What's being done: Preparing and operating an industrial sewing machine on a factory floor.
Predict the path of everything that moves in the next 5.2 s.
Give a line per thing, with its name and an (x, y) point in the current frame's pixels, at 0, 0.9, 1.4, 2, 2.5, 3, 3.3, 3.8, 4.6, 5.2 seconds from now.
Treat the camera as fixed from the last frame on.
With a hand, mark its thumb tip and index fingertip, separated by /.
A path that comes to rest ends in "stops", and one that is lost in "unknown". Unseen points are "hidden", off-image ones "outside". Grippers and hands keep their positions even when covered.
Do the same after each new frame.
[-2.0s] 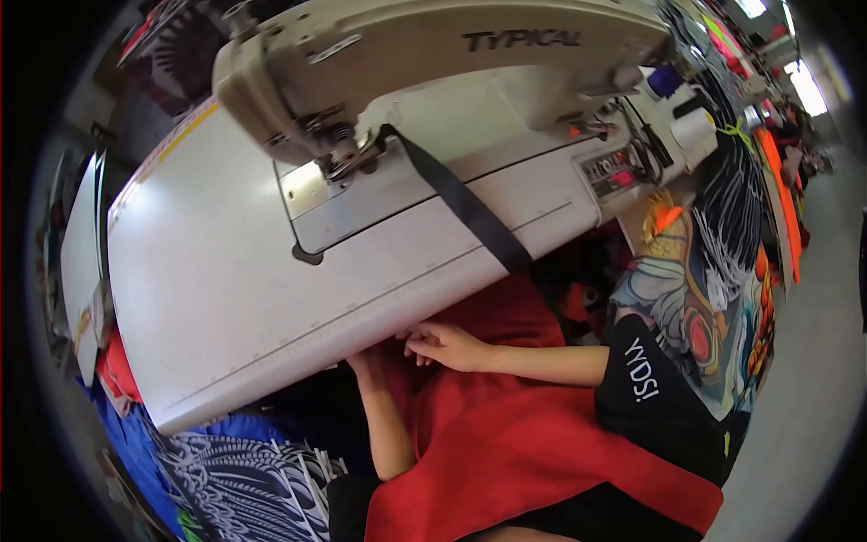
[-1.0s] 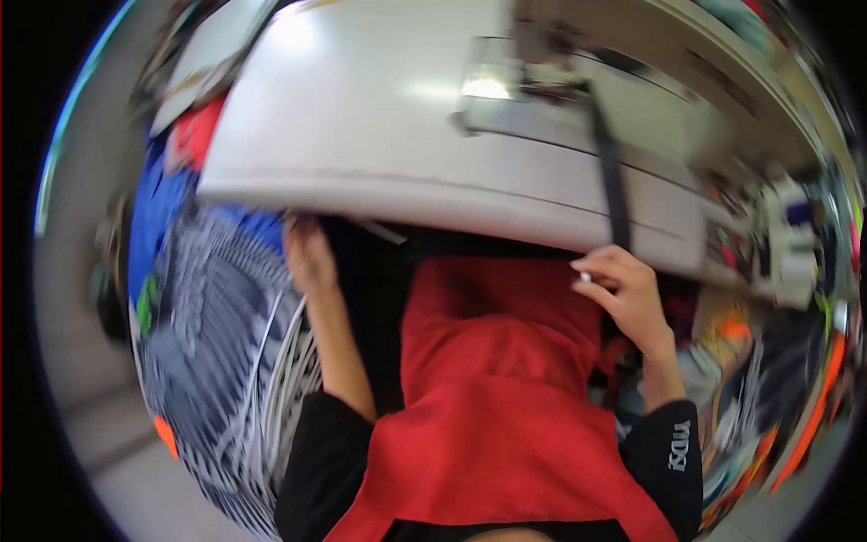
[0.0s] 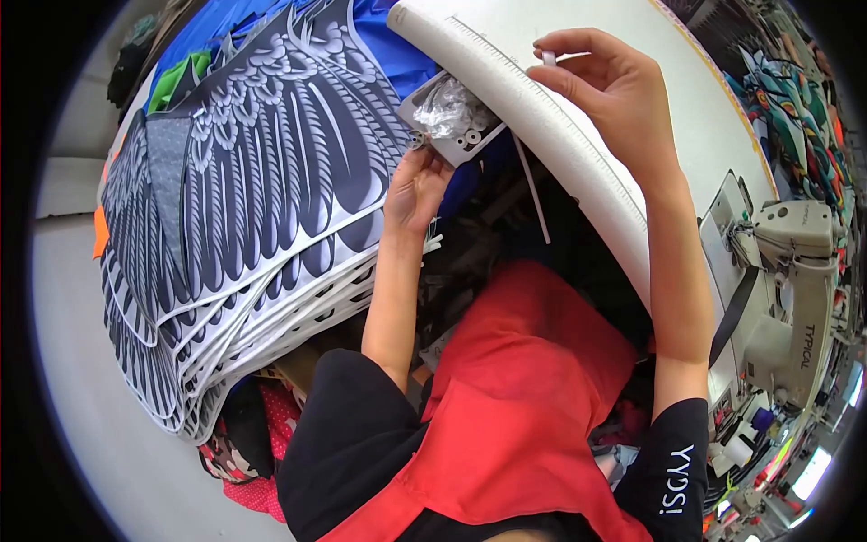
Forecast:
metal bobbin case: (416, 140) (377, 187) (377, 191) (377, 188) (375, 185) (376, 183) (360, 194) (456, 156) (365, 146) (283, 131)
empty silver bobbin: (549, 58) (420, 145) (447, 118) hidden hidden hidden hidden hidden hidden hidden
bobbin with black thread: hidden hidden (435, 156) (443, 155) (475, 131) (490, 116) (475, 100) (491, 50) (627, 90) (468, 204)
small gray drawer: (451, 119) (403, 149) (409, 153) (408, 156) (412, 150) (421, 147) (488, 108) stops
crumpled clear plastic bag: (450, 106) (405, 124) (410, 122) (427, 107) (425, 115) stops
left hand: (415, 148)/(427, 133) (377, 189)/(391, 176) (372, 196)/(387, 177) (376, 191)/(391, 173) (375, 191)/(390, 176) (375, 191)/(387, 174) (353, 199)/(354, 187) (450, 155)/(452, 152) (365, 150)/(368, 144) (275, 141)/(280, 126)
right hand: (537, 73)/(539, 49) (425, 152)/(416, 137) (453, 126)/(446, 114) (445, 146)/(440, 145) (485, 128)/(461, 113) (499, 122)/(483, 105) (474, 112)/(466, 95) (490, 61)/(479, 47) (629, 99)/(614, 84) (467, 205)/(463, 198)

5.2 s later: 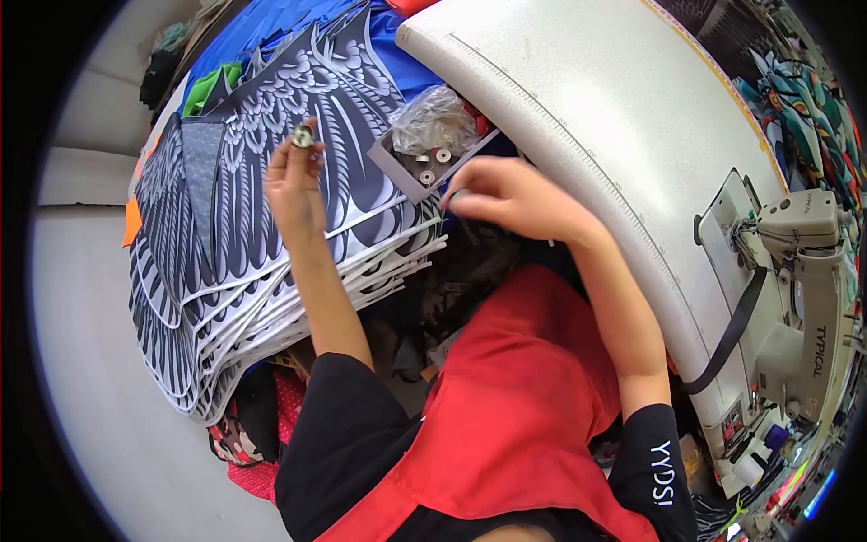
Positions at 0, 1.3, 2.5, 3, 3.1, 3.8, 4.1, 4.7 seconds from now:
metal bobbin case: (303, 135) (445, 127) (658, 327) (665, 331) (664, 330) (658, 331) (655, 328) (623, 371)
bobbin with black thread: (459, 199) (679, 316) (737, 380) (671, 335) (669, 333) (661, 334) (659, 332) (627, 375)
left hand: (296, 144)/(301, 131) (443, 133)/(446, 122) (656, 329)/(658, 330) (662, 322)/(672, 312) (662, 325)/(672, 314) (661, 325)/(665, 310) (662, 324)/(665, 300) (623, 370)/(639, 336)
right hand: (458, 200)/(458, 195) (678, 319)/(686, 290) (735, 385)/(735, 372) (672, 343)/(668, 342) (671, 339)/(668, 341) (688, 327)/(687, 332) (680, 330)/(683, 333) (617, 377)/(633, 365)

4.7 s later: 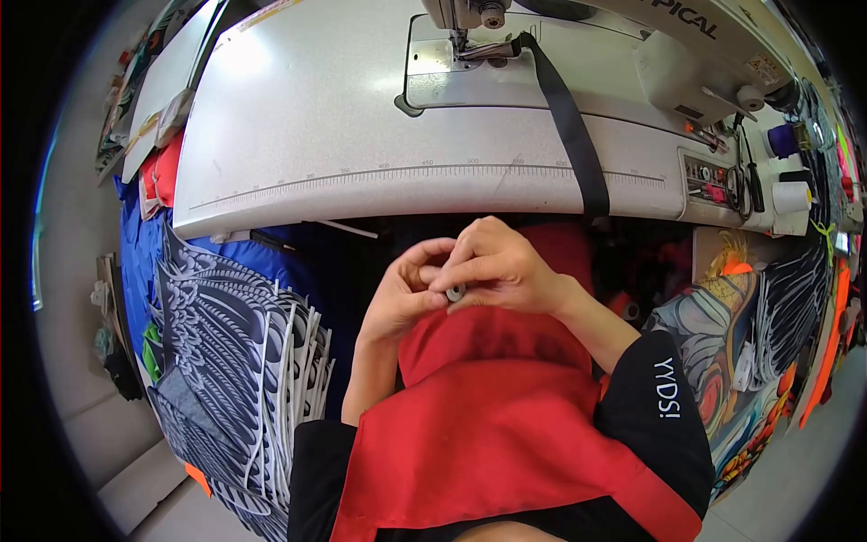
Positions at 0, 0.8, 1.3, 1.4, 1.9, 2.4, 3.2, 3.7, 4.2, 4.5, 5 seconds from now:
metal bobbin case: (454, 290) (434, 281) hidden hidden hidden hidden hidden hidden hidden hidden hidden
bobbin with black thread: (454, 291) (434, 281) hidden hidden hidden hidden hidden hidden hidden hidden hidden
left hand: (444, 293)/(451, 242) (428, 281)/(446, 272) unknown
right hand: (456, 298)/(446, 280) (488, 268)/(473, 260) (494, 194)/(485, 186) (494, 198)/(483, 188) (497, 195)/(487, 187) (707, 170)/(709, 162) (601, 99)/(598, 99) (494, 66)/(493, 64) (473, 69)/(477, 64) (474, 77)/(474, 78) (451, 82)/(453, 80)

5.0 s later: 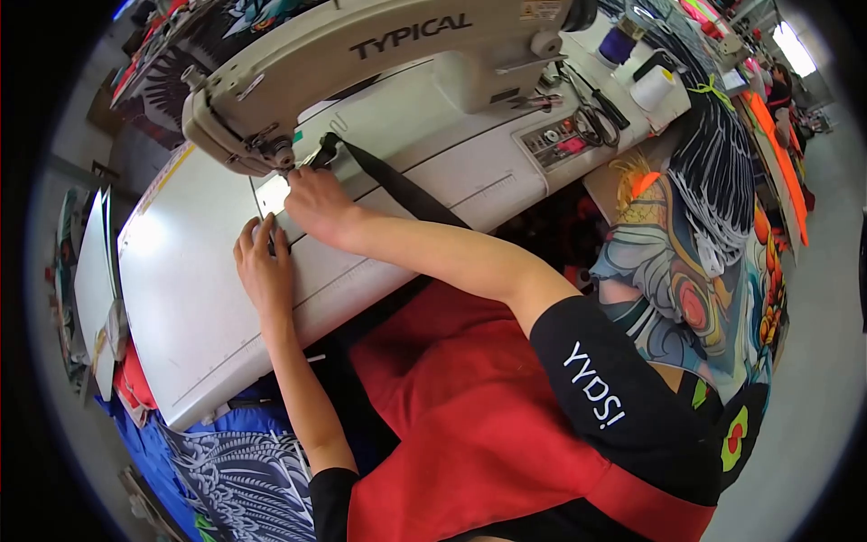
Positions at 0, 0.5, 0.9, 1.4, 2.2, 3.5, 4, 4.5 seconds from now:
long black-handled screwdriver: (603, 100) (603, 100) (603, 100) (603, 100) (654, 115) (227, 184) (192, 203) (213, 157)
left hand: (278, 231)/(270, 216) (278, 231)/(270, 217) (279, 232)/(271, 218) (307, 210)/(302, 190) (306, 206)/(301, 190) (307, 171)/(313, 164) (305, 174)/(308, 173) (302, 173)/(300, 158)
right hand: (301, 205)/(302, 201) (342, 196)/(317, 186) (317, 188)/(313, 186) (456, 146)/(441, 133) (669, 129)/(657, 133) (304, 99)/(277, 108) (249, 106)/(223, 125) (263, 62)/(226, 78)

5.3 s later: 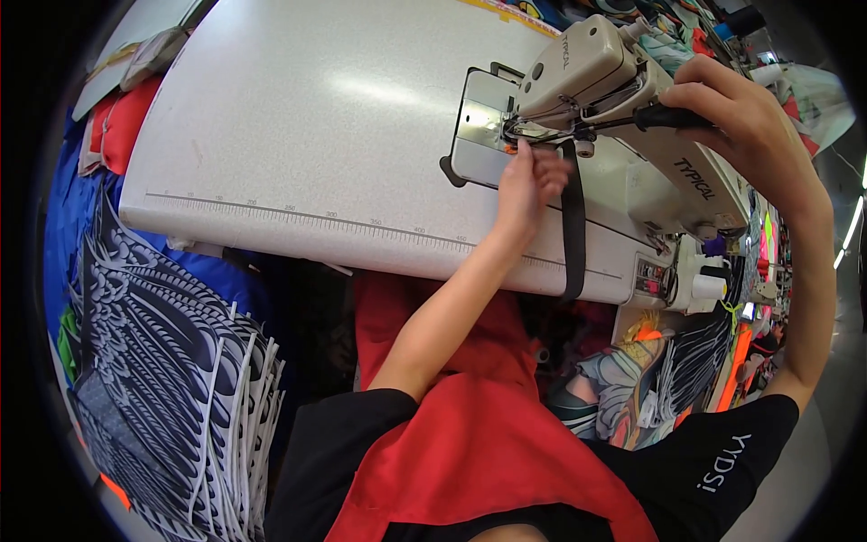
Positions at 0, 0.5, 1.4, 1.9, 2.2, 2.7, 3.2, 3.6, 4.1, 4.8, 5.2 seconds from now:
long black-handled screwdriver: (623, 122) (632, 125) (647, 139) (651, 142) (654, 146) (642, 133) (631, 126) stops
left hand: (535, 142)/(551, 146) (461, 149)/(459, 121) (477, 141)/(483, 137) (480, 123)/(480, 122) (431, 89)/(430, 86) (518, 128)/(536, 122) (522, 132)/(534, 130) stops

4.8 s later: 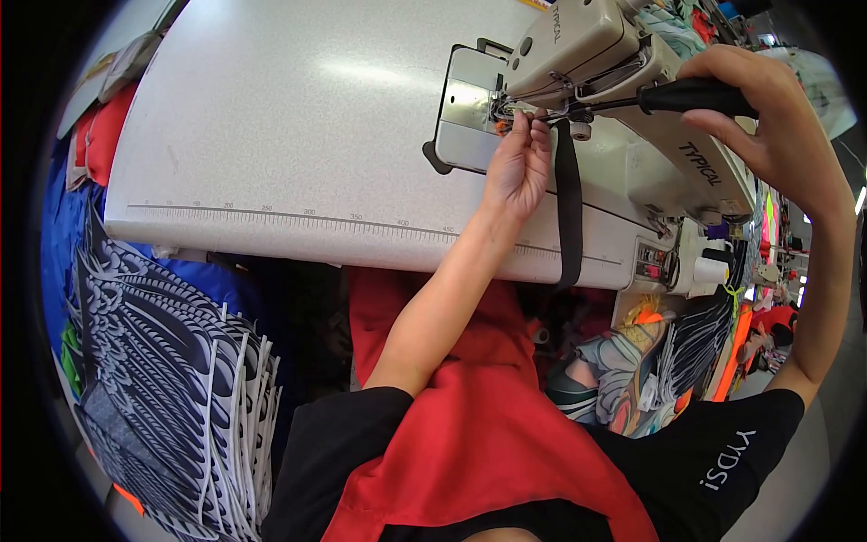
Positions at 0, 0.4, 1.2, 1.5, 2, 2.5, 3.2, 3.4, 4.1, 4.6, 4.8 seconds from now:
long black-handled screwdriver: (631, 102) (628, 103) (629, 103) (627, 103) (629, 100) (634, 118) (637, 120) (643, 121) (646, 119) (641, 115) (636, 109)
left hand: (510, 114)/(527, 111) (512, 113)/(528, 112) (513, 112)/(531, 109) (508, 108)/(530, 110) (524, 119)/(541, 134) (481, 103)/(476, 95) (486, 96)/(480, 91) (451, 81)/(443, 81) (427, 79)/(421, 81) (499, 133)/(502, 138) (513, 113)/(538, 111)
right hand: (710, 122)/(692, 73) (706, 127)/(688, 75) (711, 124)/(694, 76) (705, 127)/(691, 76) (705, 122)/(677, 79) (699, 149)/(687, 108) (699, 142)/(693, 111) (699, 145)/(695, 110) (706, 136)/(701, 108) (704, 117)/(694, 102) (703, 118)/(686, 95)

